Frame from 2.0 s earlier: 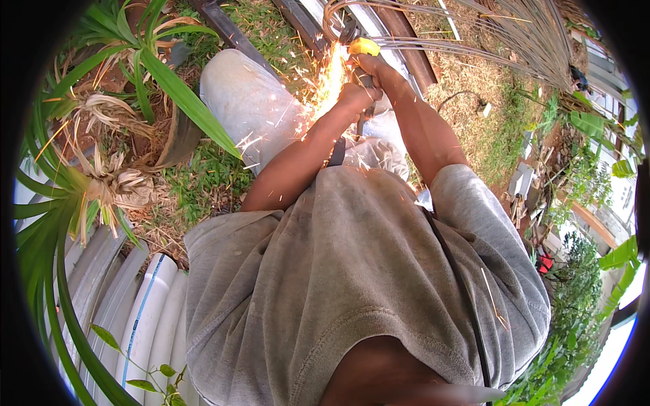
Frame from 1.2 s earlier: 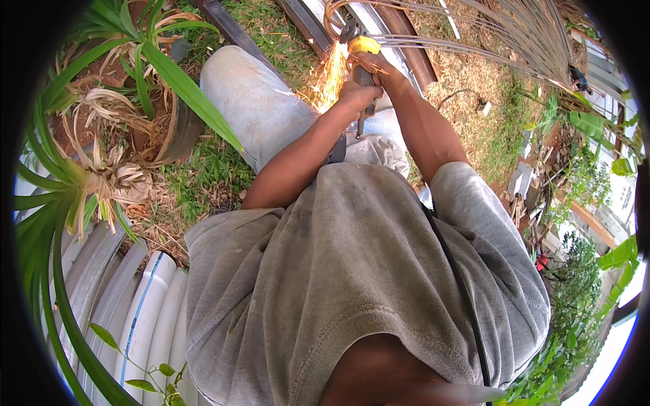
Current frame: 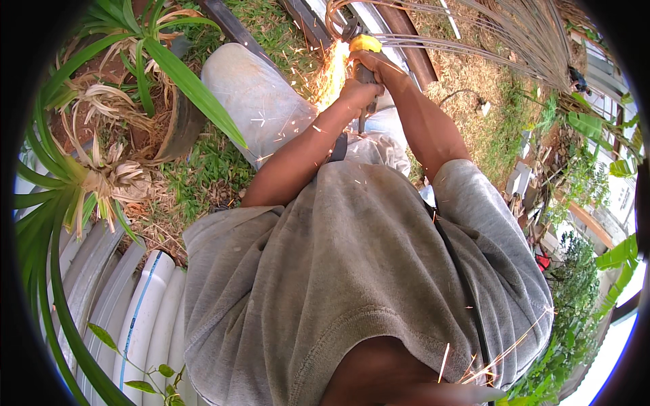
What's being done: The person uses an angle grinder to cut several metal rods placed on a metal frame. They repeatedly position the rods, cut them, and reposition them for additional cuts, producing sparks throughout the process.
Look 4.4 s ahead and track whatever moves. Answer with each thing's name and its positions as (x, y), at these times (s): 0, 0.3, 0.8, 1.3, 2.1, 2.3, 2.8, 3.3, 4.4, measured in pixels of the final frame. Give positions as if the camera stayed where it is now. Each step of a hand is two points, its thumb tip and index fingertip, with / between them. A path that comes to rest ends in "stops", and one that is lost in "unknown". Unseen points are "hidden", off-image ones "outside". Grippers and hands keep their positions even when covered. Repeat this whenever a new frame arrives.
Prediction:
yellow and black angle grinder: (365, 54) (365, 54) (366, 56) (365, 55) (364, 57) (365, 55) (364, 56) (365, 57) (463, 116)
left hand: (383, 91)/(377, 92) (382, 92)/(376, 92) (383, 94)/(376, 94) (382, 93)/(377, 94) (384, 94)/(378, 93) (383, 95)/(376, 93) (381, 95)/(374, 96) (383, 94)/(376, 95) (364, 89)/(352, 95)
right hand: (347, 57)/(350, 61) (347, 57)/(351, 62) (347, 61)/(351, 63) (347, 61)/(351, 63) (346, 61)/(350, 62) (348, 61)/(353, 64) (347, 61)/(351, 64) (346, 62)/(351, 63) (460, 107)/(452, 110)

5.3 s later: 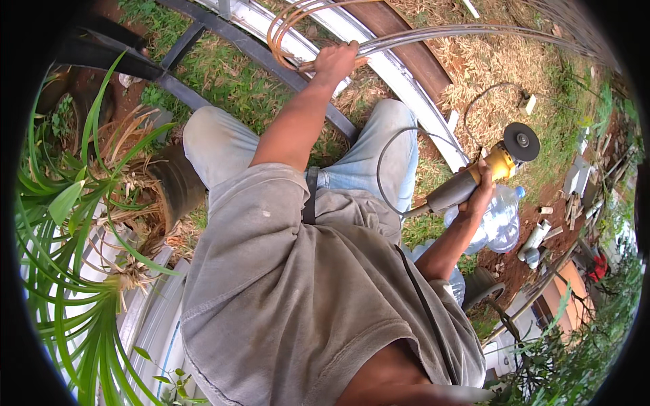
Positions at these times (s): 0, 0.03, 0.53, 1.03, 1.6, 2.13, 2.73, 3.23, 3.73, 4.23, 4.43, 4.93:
yellow and black angle grinder: (486, 171) (486, 168) (478, 139) (481, 145) (476, 146) (477, 137) (441, 125) (323, 80) (387, 35) (362, 72) (412, 60) (414, 41)
left hand: (366, 60)/(346, 49) (367, 60)/(347, 49) (372, 75)/(355, 60) (350, 65)/(337, 51) (344, 62)/(342, 57) (346, 62)/(344, 52) (287, 4)/(285, 3) (337, 138)/(308, 97) (378, 92)/(349, 60) (364, 122)/(340, 102) (398, 113)/(372, 93) (413, 93)/(390, 84)
right hand: (483, 163)/(478, 163) (481, 161)/(477, 161) (466, 131)/(462, 132) (470, 137)/(467, 136) (466, 141)/(463, 140) (470, 128)/(464, 130) (424, 123)/(425, 121) (304, 89)/(324, 82) (353, 41)/(380, 31) (338, 84)/(360, 71) (383, 60)/(397, 54) (388, 56)/(393, 51)

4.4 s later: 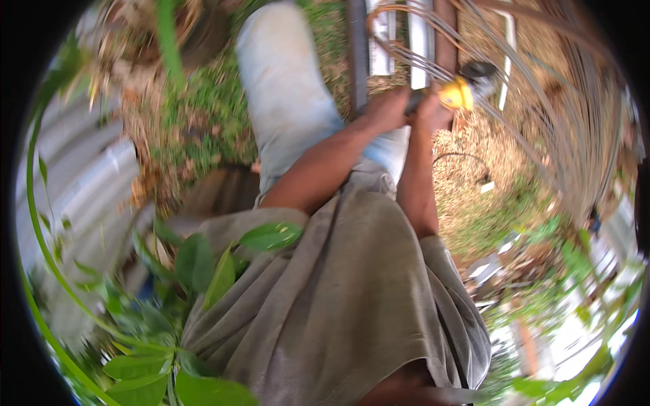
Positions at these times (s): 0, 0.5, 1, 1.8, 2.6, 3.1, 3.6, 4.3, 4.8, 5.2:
yellow and black angle grinder: (449, 97) (462, 89) (363, 85) (353, 68) (351, 62) (347, 58) stops
left hand: (412, 120)/(405, 94) (430, 115)/(421, 99) (355, 119)/(338, 106) (343, 103)/(325, 83) (331, 92)/(323, 80) (326, 89)/(318, 70) (322, 89)/(317, 70) (318, 85)/(315, 74) (319, 81)/(319, 71) (324, 87)/(319, 71)
right hand: (431, 82)/(441, 86) (438, 83)/(441, 83) (346, 89)/(363, 86) (337, 65)/(358, 72) (335, 62)/(355, 70) (333, 61)/(353, 71) stops

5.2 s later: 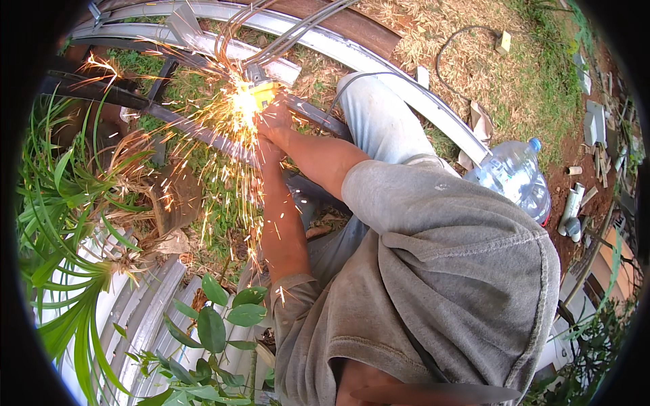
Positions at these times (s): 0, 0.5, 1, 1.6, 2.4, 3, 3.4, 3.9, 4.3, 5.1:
yellow and black angle grinder: (264, 98) (264, 98) (264, 99) (265, 99) (265, 99) (265, 98) (262, 97) (272, 109) (271, 107) (267, 102)
left hand: (282, 132)/(269, 127) (274, 128)/(269, 121) (285, 132)/(273, 128) (286, 133)/(277, 132) (290, 132)/(272, 130) (290, 130)/(275, 128) (288, 128)/(272, 126) (299, 139)/(280, 137) (295, 136)/(277, 135) (289, 131)/(277, 131)

